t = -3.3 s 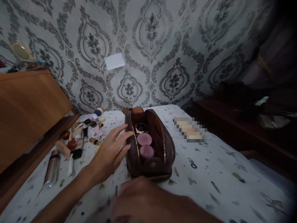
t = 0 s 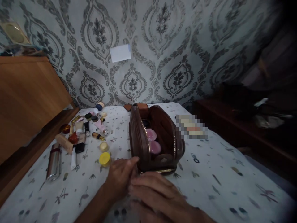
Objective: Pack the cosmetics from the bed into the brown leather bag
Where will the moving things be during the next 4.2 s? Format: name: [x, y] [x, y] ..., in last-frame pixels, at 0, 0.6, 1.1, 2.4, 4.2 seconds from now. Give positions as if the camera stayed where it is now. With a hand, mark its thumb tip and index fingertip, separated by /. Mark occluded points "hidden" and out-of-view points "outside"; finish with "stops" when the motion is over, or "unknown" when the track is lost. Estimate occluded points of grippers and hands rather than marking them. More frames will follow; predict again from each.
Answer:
left hand: [134, 168]/[138, 158] [106, 152]/[107, 150] [113, 158]/[112, 154] [92, 145]/[95, 145] [75, 132]/[75, 133]

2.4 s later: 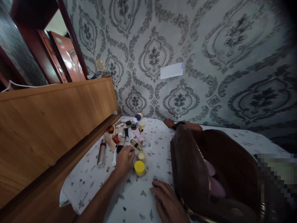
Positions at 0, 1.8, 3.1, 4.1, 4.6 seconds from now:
black cosmetic tube: [126, 133] [125, 132] [139, 156] [139, 158] [141, 156]
left hand: [132, 152]/[135, 153] [120, 135]/[120, 136] [127, 142]/[129, 144] [128, 145]/[130, 142] [127, 144]/[128, 141]
right hand: [159, 198]/[148, 190] [160, 198]/[150, 192] [152, 164]/[149, 169] [149, 167]/[148, 163] [147, 165]/[151, 168]

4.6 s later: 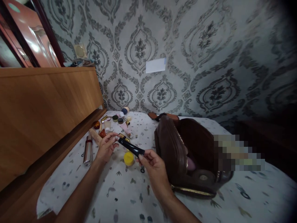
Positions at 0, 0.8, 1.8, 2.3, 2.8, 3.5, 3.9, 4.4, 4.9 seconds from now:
black cosmetic tube: [130, 147] [139, 149] [174, 135] [189, 132] [201, 133] hidden hidden hidden hidden
left hand: [116, 138]/[116, 135] [124, 141]/[122, 137] [154, 126]/[150, 123] [176, 123]/[173, 123] [194, 123]/[194, 123] [203, 128]/[201, 128] [198, 126]/[194, 128] stops
right hand: [138, 154]/[141, 156] [157, 161]/[156, 163] [211, 168]/[206, 166] [208, 167]/[202, 161] [213, 170]/[203, 165] [210, 167]/[201, 164] [211, 167]/[202, 164] [209, 167]/[199, 160] [208, 166]/[201, 162]

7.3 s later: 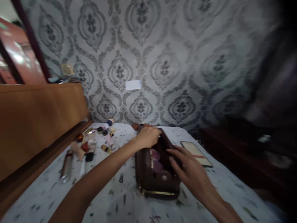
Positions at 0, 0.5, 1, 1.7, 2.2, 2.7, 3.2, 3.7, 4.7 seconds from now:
cream tube with silver cap: [91, 138] [91, 138] [91, 138] [91, 138] [90, 136] [100, 135] [116, 157] [115, 158] [114, 160]
left hand: [157, 135]/[161, 136] [153, 131]/[157, 132] [116, 139]/[120, 139] unknown
right hand: [172, 156]/[167, 151] [166, 158]/[161, 151] [118, 187]/[109, 185] [110, 181]/[109, 167] [112, 180]/[110, 166] [115, 170]/[115, 163] [120, 161]/[119, 163] [117, 163]/[117, 170] [117, 164]/[115, 165]

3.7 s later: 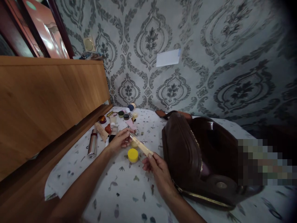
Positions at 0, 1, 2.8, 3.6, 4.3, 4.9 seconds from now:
cream tube with silver cap: [142, 146] [141, 148] [139, 137] [224, 137] [217, 150] [216, 148]
left hand: [131, 132]/[133, 134] [131, 131]/[133, 134] [133, 123]/[131, 122] [227, 120]/[223, 122] [222, 137]/[222, 140] [218, 140]/[224, 137]
right hand: [148, 153]/[146, 160] [146, 154]/[142, 154] [151, 154]/[145, 154] [151, 155]/[144, 156] [150, 155]/[145, 159] [150, 154]/[145, 159]

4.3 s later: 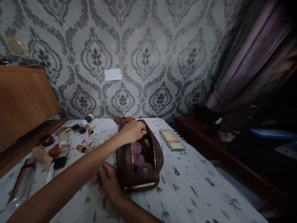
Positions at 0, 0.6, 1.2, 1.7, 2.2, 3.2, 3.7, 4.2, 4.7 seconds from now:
white tube with black cap: [50, 174] [50, 174] [50, 174] [50, 174] [50, 174] [50, 174] [50, 174] [52, 169] [54, 163]
left hand: [145, 132]/[145, 134] [143, 135]/[147, 132] [139, 125]/[143, 123] [95, 147]/[101, 146] [85, 158]/[90, 157] [87, 161]/[87, 164] [77, 155]/[79, 158] unknown
right hand: [98, 164]/[96, 171] [98, 164]/[97, 170] [98, 164]/[96, 169] [95, 165]/[94, 169] [91, 167]/[92, 168] [91, 167]/[91, 169] stops

